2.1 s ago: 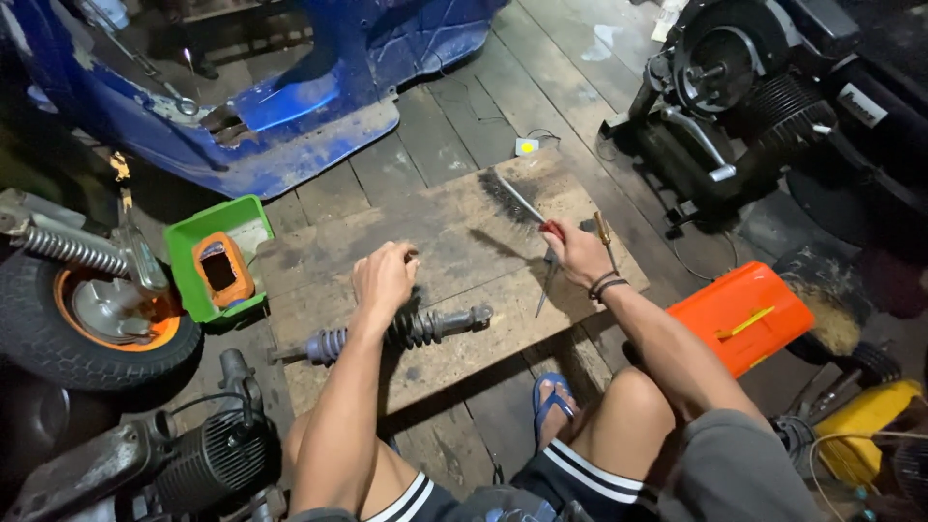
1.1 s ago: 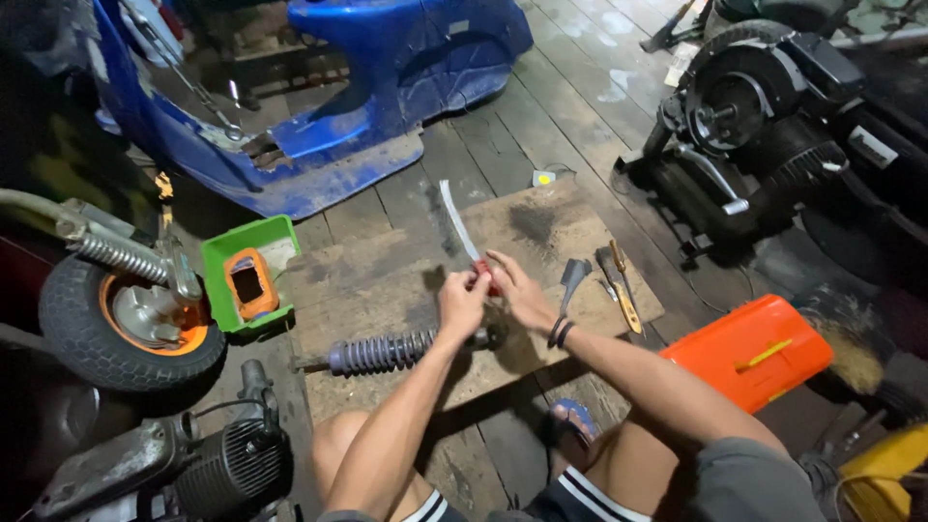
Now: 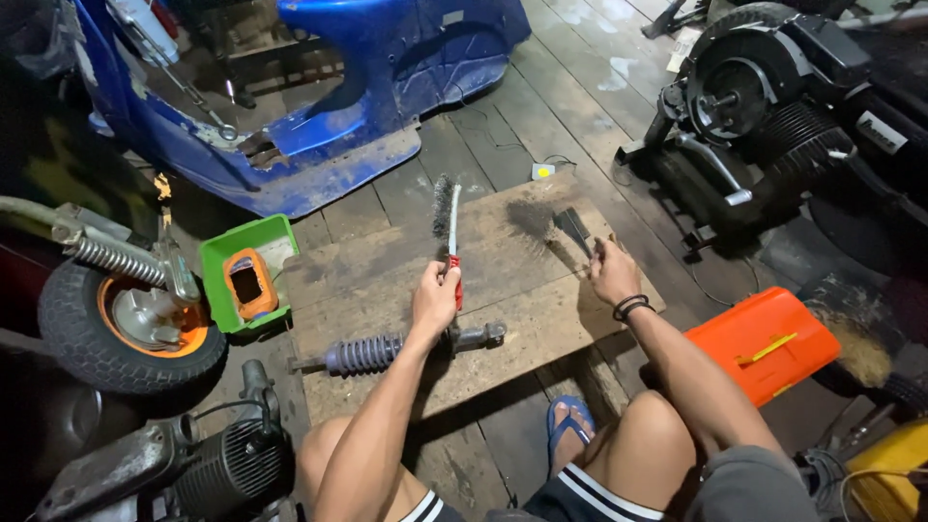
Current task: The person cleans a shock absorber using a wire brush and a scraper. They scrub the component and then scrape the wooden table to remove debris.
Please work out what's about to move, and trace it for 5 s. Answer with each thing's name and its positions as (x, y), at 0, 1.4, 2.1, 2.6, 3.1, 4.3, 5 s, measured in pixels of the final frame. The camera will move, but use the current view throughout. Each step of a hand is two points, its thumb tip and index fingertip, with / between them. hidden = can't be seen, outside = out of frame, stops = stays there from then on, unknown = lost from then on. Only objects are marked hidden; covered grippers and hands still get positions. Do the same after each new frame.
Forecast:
red-handled wire brush: (452, 242) (443, 242) (443, 239) (442, 238) (440, 236) (419, 225) (401, 225)
small gray plastic brush: (584, 245) (561, 273) (564, 229) (551, 225) (549, 225) (467, 258) (433, 278)
left hand: (459, 270)/(459, 276) (452, 269)/(450, 274) (449, 266)/(448, 272) (446, 264)/(444, 269) (445, 263)/(442, 267) (426, 253)/(427, 260) (410, 253)/(411, 257)
right hand: (594, 259)/(596, 240) (574, 281)/(570, 279) (578, 258)/(578, 248) (562, 254)/(559, 246) (558, 253)/(562, 248) (489, 293)/(489, 288) (447, 305)/(449, 301)

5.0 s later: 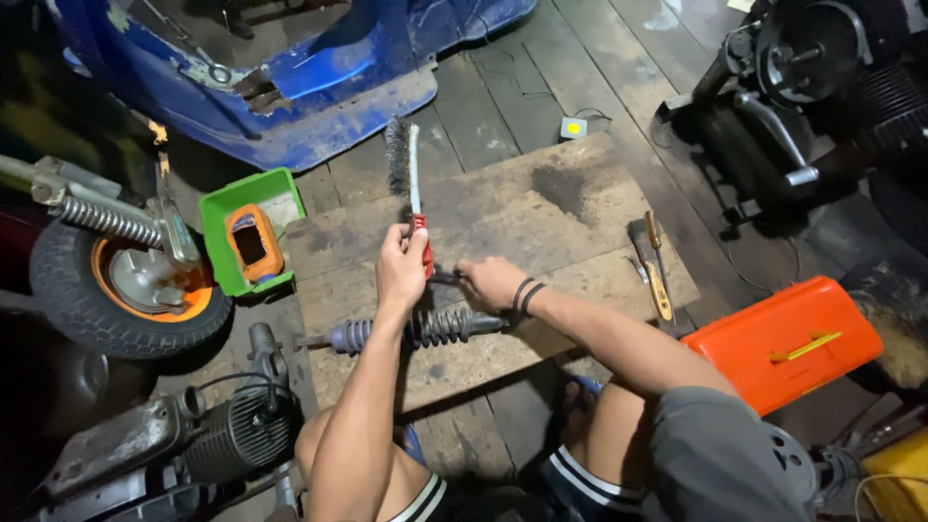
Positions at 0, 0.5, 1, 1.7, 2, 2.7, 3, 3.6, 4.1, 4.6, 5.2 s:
red-handled wire brush: (415, 200) (399, 203) (390, 200) (369, 195) (368, 195) (370, 190) (377, 188) (393, 183) (423, 196) (451, 206) (444, 204)
small gray plastic brush: (451, 278) (437, 269) (485, 213) (436, 224) (476, 199) (523, 175) (457, 200) (496, 176) (621, 150) (596, 167) (599, 142)
left hand: (424, 233)/(426, 236) (410, 235)/(413, 238) (398, 233)/(402, 235) (380, 230)/(384, 232) (378, 230)/(383, 233) (381, 226)/(385, 228) (388, 222)/(393, 226) (402, 217)/(406, 222) (424, 225)/(423, 229) (451, 235)/(447, 240) (444, 234)/(442, 241)
right hand: (462, 285)/(465, 280) (448, 280)/(457, 273) (490, 237)/(495, 223) (452, 245)/(458, 235) (485, 212)/(489, 219) (533, 186)/(538, 188) (464, 214)/(467, 204) (503, 188)/(507, 179) (629, 166)/(635, 164) (620, 184)/(607, 172) (619, 157)/(609, 149)

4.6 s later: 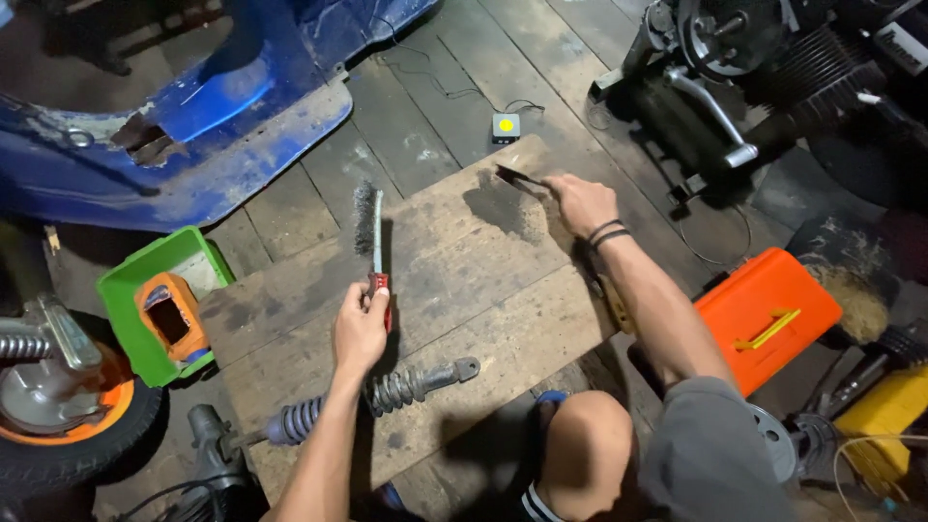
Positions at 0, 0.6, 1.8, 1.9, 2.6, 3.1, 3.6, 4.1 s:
red-handled wire brush: (377, 258) (368, 258) (367, 260) (368, 262) (378, 267) (382, 267) (392, 266) (397, 269)
small gray plastic brush: (531, 180) (529, 153) (517, 191) (526, 181) (556, 175) (544, 208) (544, 212) (573, 192)
left hand: (383, 293)/(381, 295) (373, 294)/(374, 299) (377, 298)/(377, 300) (377, 300)/(376, 302) (383, 306)/(381, 305) (387, 307)/(384, 308) (394, 310)/(389, 308) (397, 308)/(391, 308)
right hand: (559, 195)/(544, 182) (553, 168)/(541, 158) (543, 200)/(528, 189) (558, 189)/(543, 179) (577, 194)/(562, 177) (562, 225)/(561, 222) (561, 231)/(558, 224) (591, 223)/(584, 211)

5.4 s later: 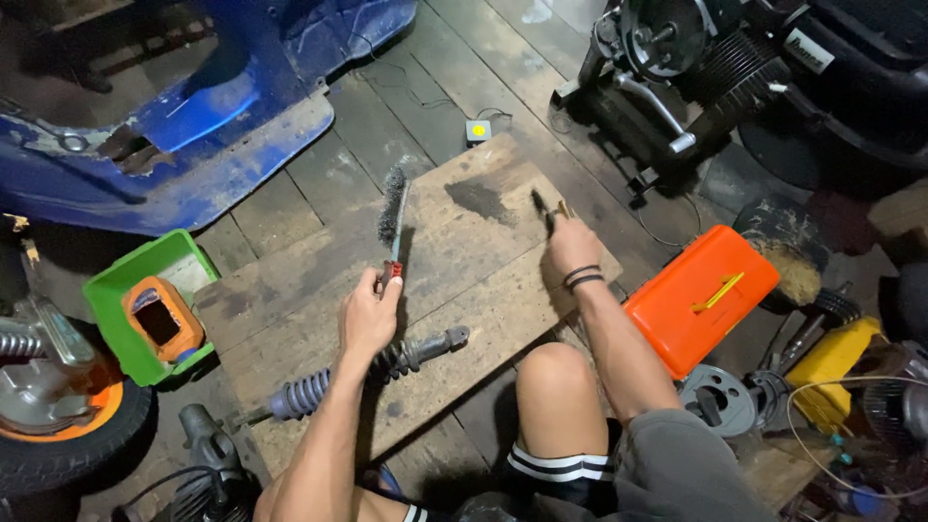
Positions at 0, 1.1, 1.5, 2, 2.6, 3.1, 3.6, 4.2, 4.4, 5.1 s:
red-handled wire brush: (396, 245) (388, 250) (386, 254) (387, 259) (399, 251) (401, 244) (400, 245) (406, 253) (406, 255) (522, 244)
small gray plastic brush: (547, 216) (538, 238) (527, 228) (526, 223) (516, 201) (511, 198) (486, 236) (528, 195) (524, 199) (539, 203)
left hand: (402, 285)/(397, 287) (396, 290)/(393, 286) (394, 295)/(391, 290) (401, 300)/(396, 297) (405, 287)/(399, 287) (409, 284)/(404, 285) (405, 284)/(400, 284) (410, 286)/(402, 288) (410, 288)/(403, 292) (404, 310)/(394, 315)
right hand: (554, 236)/(553, 230) (542, 256)/(543, 246) (523, 249)/(528, 240) (529, 249)/(531, 231) (541, 198)/(530, 200) (535, 204)/(530, 198) (507, 236)/(507, 232) (540, 213)/(543, 198) (535, 210)/(539, 202) (520, 267)/(527, 265)

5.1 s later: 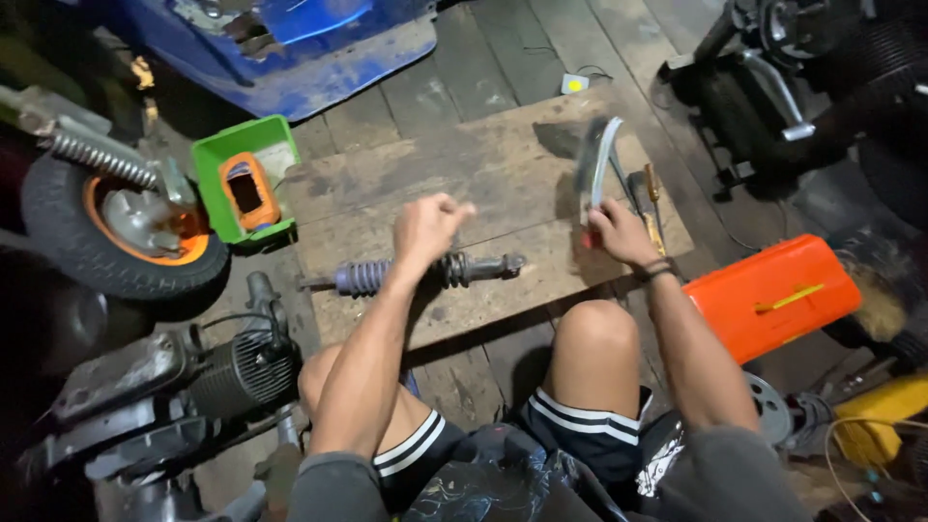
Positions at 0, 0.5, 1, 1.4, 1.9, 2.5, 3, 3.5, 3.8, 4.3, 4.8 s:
red-handled wire brush: (596, 186) (571, 224) (596, 207) stops
left hand: (471, 212)/(459, 217) (429, 263)/(413, 266) (504, 242)/(481, 246) (664, 278)/(667, 263) (667, 286)/(668, 274) (685, 301)/(684, 291) stops
right hand: (586, 211)/(593, 214) (577, 237)/(574, 225) (636, 242)/(646, 243) (780, 297)/(783, 295) (812, 294)/(788, 318) (793, 330)/(774, 336) (799, 332)/(781, 339) (799, 328)/(777, 335) (779, 299)/(764, 325) (771, 310)/(782, 341) (787, 350)/(807, 359)

